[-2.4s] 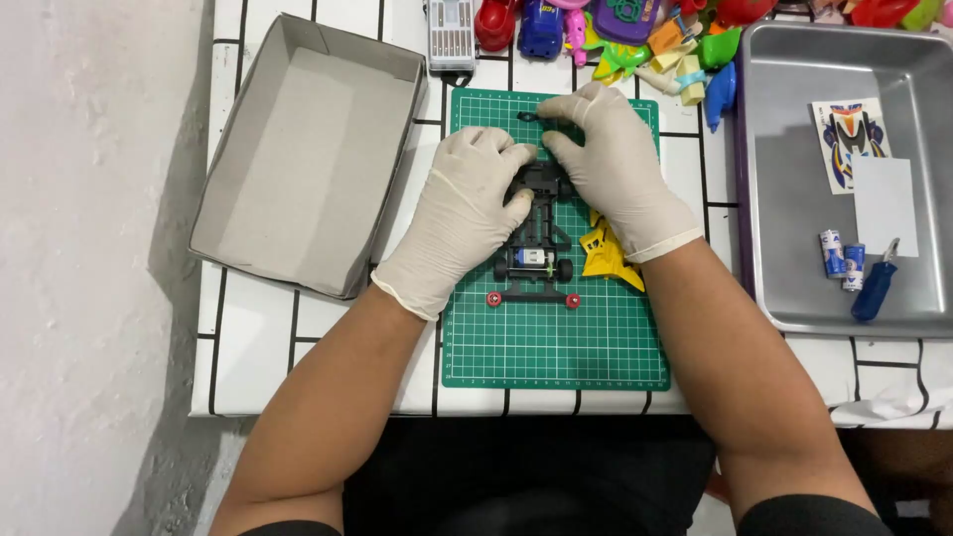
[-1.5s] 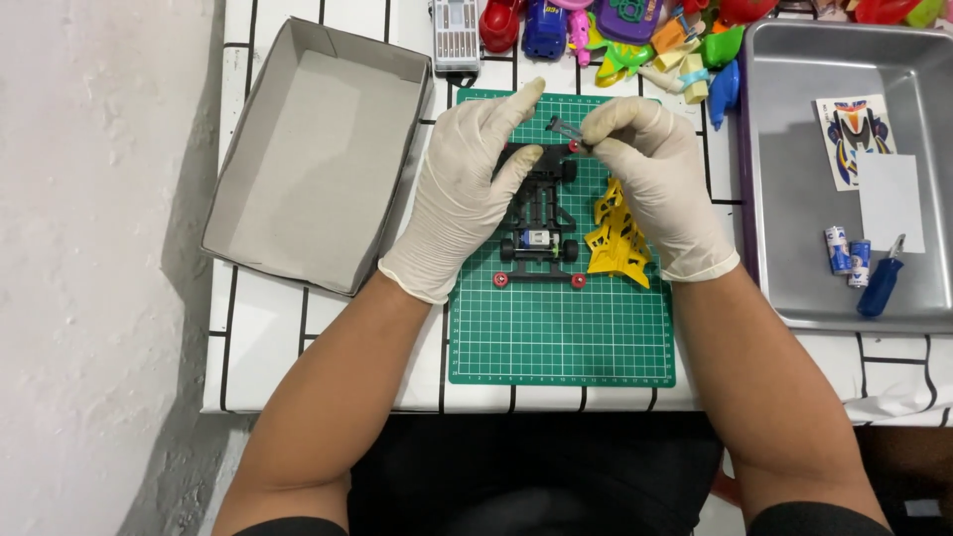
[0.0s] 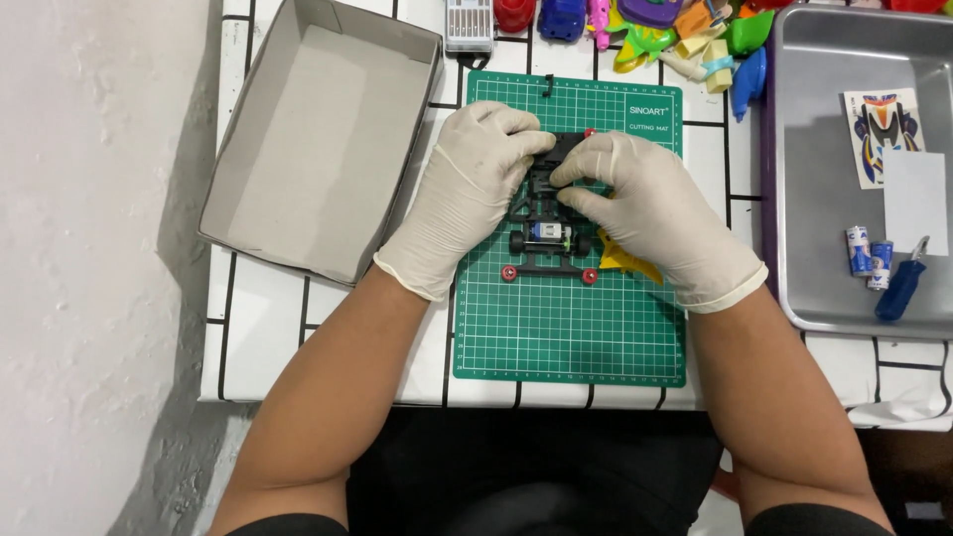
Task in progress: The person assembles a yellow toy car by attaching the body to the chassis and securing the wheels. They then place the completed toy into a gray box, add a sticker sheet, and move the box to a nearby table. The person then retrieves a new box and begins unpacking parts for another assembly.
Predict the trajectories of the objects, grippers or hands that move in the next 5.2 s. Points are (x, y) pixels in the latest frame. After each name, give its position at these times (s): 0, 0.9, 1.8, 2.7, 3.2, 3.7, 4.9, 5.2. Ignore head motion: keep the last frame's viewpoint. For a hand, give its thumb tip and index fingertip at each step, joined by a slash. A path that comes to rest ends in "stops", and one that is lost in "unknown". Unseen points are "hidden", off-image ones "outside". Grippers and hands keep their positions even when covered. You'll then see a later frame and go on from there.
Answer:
left hand: (532, 148)/(553, 146) (553, 187)/(550, 147) (550, 186)/(551, 152) (535, 176)/(550, 139) (538, 168)/(545, 152) (538, 169)/(548, 152) (547, 177)/(558, 140) (556, 170)/(562, 121)
right hand: (565, 196)/(554, 187) (595, 183)/(575, 179) (583, 191)/(570, 187) (580, 190)/(565, 175) (554, 198)/(553, 187) (557, 195)/(557, 188) (586, 182)/(583, 174) (600, 139)/(591, 126)

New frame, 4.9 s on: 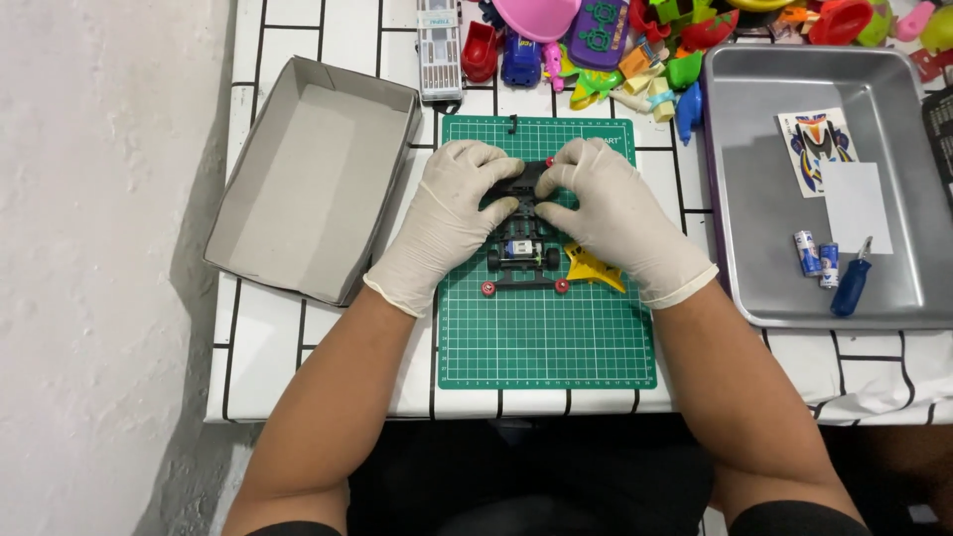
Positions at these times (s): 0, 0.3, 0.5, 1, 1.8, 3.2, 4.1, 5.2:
left hand: (516, 203)/(522, 170) (522, 196)/(523, 154) (515, 190)/(513, 142) (695, 384)/(680, 304) outside/(586, 433) (289, 508)/(482, 255) outside/(402, 265) (514, 302)/(506, 245)
right hand: (549, 205)/(546, 198) (557, 167)/(548, 157) (605, 121)/(623, 70) (568, 147)/(622, 72) (708, 331)/(777, 244) outside outside (604, 307)/(607, 265)

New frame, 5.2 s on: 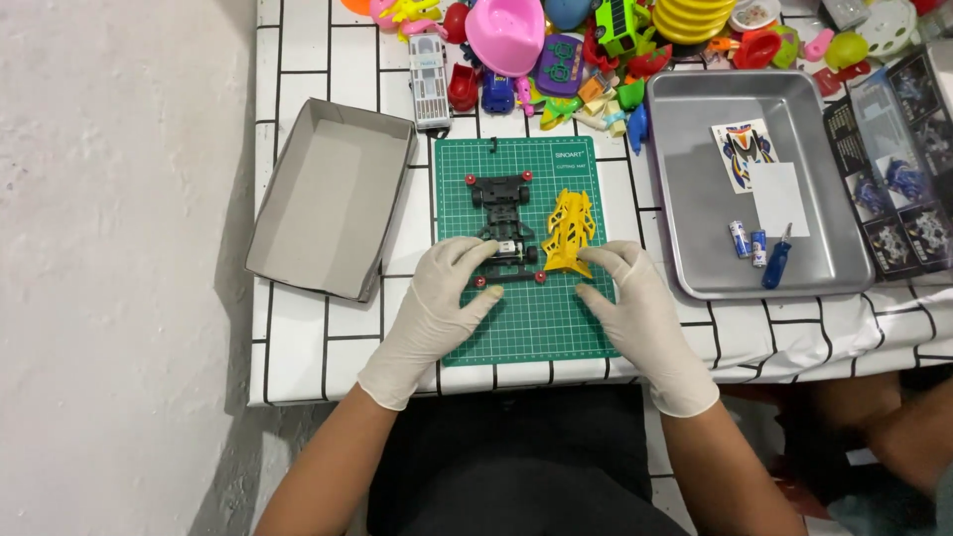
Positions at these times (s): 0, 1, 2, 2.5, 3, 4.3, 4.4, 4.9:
black toy car chassis with red rollers: (503, 228) (516, 250) (515, 254) (515, 253) (517, 254) (523, 255) (525, 254) (541, 249)
yellow toy car body: (569, 232) (556, 267) (522, 251) (520, 250) (522, 251) (525, 254) (526, 255) (541, 251)
left hand: (505, 289)/(497, 243) (532, 309)/(517, 257) (487, 223)/(505, 178) (487, 227)/(506, 181) (488, 227)/(507, 181) (514, 240)/(508, 171) (515, 241)/(511, 168) (508, 228)/(444, 140)
right hand: (579, 290)/(579, 256) (573, 311)/(569, 295) (543, 292)/(537, 280) (539, 290)/(534, 277) (541, 289)/(538, 277) (526, 298)/(556, 250) (524, 304)/(551, 254) (523, 318)/(555, 261)

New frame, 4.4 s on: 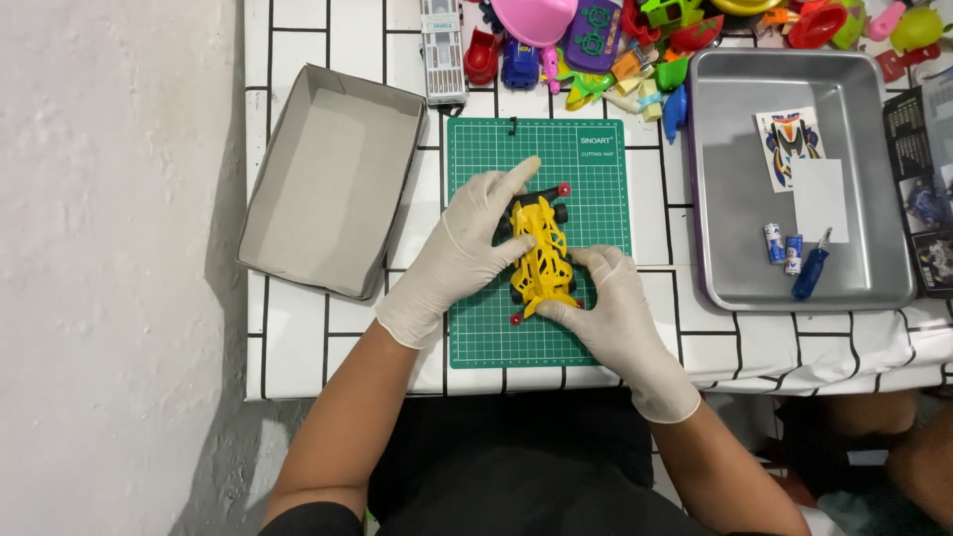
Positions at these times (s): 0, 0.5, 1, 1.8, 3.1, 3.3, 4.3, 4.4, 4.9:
black toy car chassis with red rollers: (541, 255) (565, 264) (542, 228) (548, 239) (547, 241) (548, 232) (582, 281) (587, 294) (573, 279)
yellow toy car body: (542, 256) (565, 267) (544, 221) (550, 228) (547, 233) (552, 224) (584, 290) (588, 301) (574, 284)
left hand: (531, 243)/(532, 161) (536, 255)/(462, 139) (554, 206)/(556, 184) (548, 199)/(568, 193) (559, 215)/(565, 201) (564, 221)/(583, 184) (651, 351)/(643, 271) (639, 368)/(628, 292) (603, 364)/(576, 280)
right hand: (537, 308)/(568, 253) (540, 335)/(575, 269) (603, 246)/(572, 232) (587, 272)/(584, 263) (577, 288)/(572, 270) (603, 313)/(664, 229) (582, 331)/(619, 273) (587, 344)/(625, 287) (573, 334)/(610, 288)

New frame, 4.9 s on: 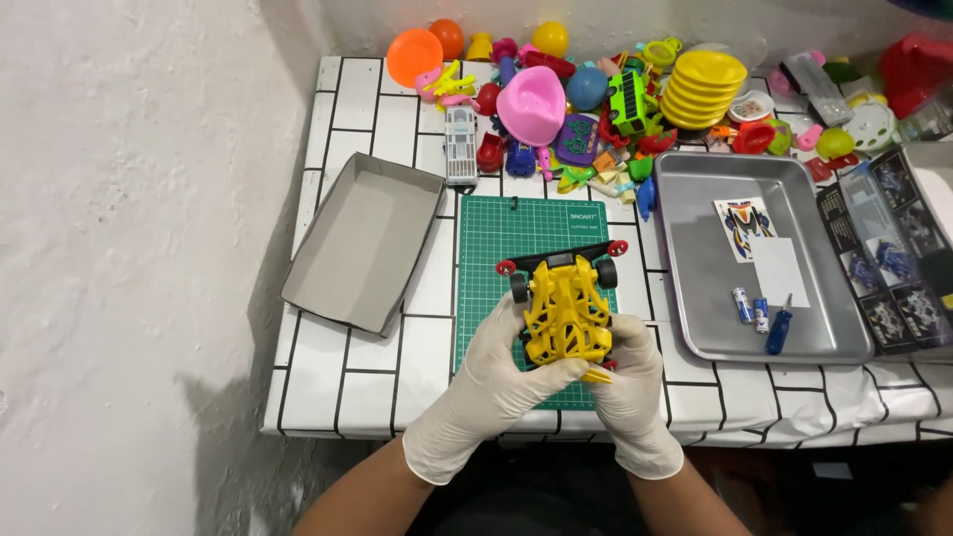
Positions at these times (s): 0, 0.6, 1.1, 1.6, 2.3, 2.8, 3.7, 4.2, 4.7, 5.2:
black toy car chassis with red rollers: (566, 308) (452, 271) (458, 252) (502, 225) (556, 224) (558, 237) (562, 265) (565, 265) (567, 267) (574, 271)
yellow toy car body: (567, 313) (454, 271) (455, 248) (500, 213) (555, 213) (559, 227) (566, 252) (568, 252) (571, 256) (578, 259)
small black body clip: (515, 203) (515, 203) (510, 208) (545, 219) (567, 293) (573, 297) (575, 311) (574, 305) (574, 312) hidden
left hand: (590, 365)/(567, 298) (482, 284)/(468, 265) (477, 258)/(468, 236) (510, 206)/(511, 209) (572, 209)/(566, 212) (579, 222)/(573, 224) (586, 251)/(583, 256) (592, 248)/(582, 255) (600, 251)/(592, 257) (605, 262)/(597, 259)
right hand: (569, 365)/(600, 327) (552, 287)/(552, 252) (516, 215)/(509, 210) (535, 226)/(528, 213) (570, 304)/(574, 299) (574, 298)/(579, 301) (578, 306)/(583, 318) (580, 289)/(577, 297) (585, 298)/(580, 313) (595, 303)/(578, 320)

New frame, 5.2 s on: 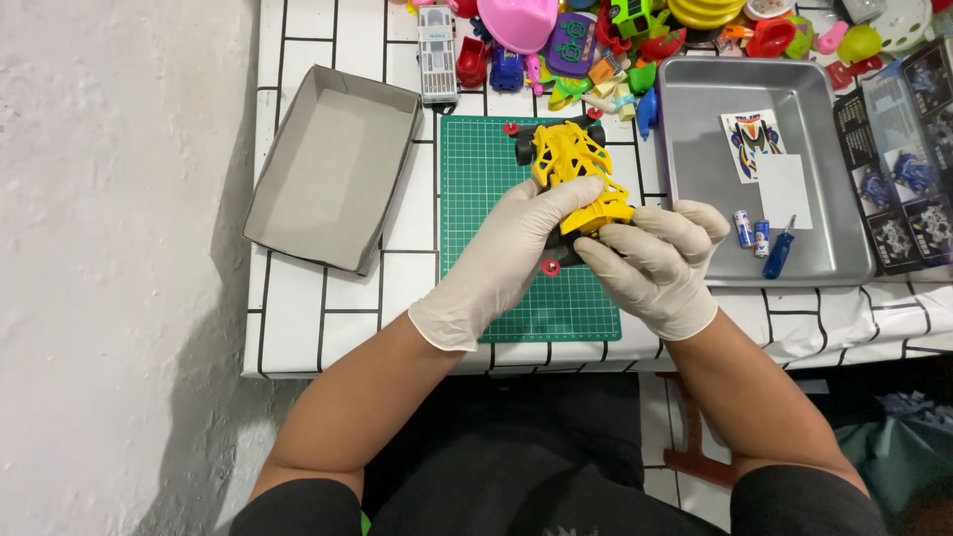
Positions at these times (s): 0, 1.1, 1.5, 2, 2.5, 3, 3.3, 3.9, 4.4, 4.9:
black toy car chassis with red rollers: (573, 191) (547, 181) (533, 202) (545, 221) stops
yellow toy car body: (578, 177) (549, 172) (535, 198) (546, 215) stops
gray cardboard box: (334, 168) (334, 168) (334, 168) (334, 168) (334, 168) (334, 168) (343, 168) (371, 199) (378, 215) (377, 214)
left hand: (611, 177)/(598, 178) (579, 180)/(551, 172) (559, 220)/(525, 194) (570, 231)/(535, 215) (569, 234)/(529, 219) (474, 196)/(463, 175) (310, 168)/(274, 130) (323, 200)/(300, 178) (338, 222)/(315, 201) (401, 210)/(382, 172)
right hand: (595, 228)/(577, 247) (637, 231)/(645, 193) (565, 221)/(572, 192) (563, 242)/(566, 224) (567, 244)/(570, 229) (567, 225)/(562, 218) (423, 229)/(426, 238) (417, 233)/(434, 256) (441, 243)/(457, 266) (532, 211)/(529, 202)

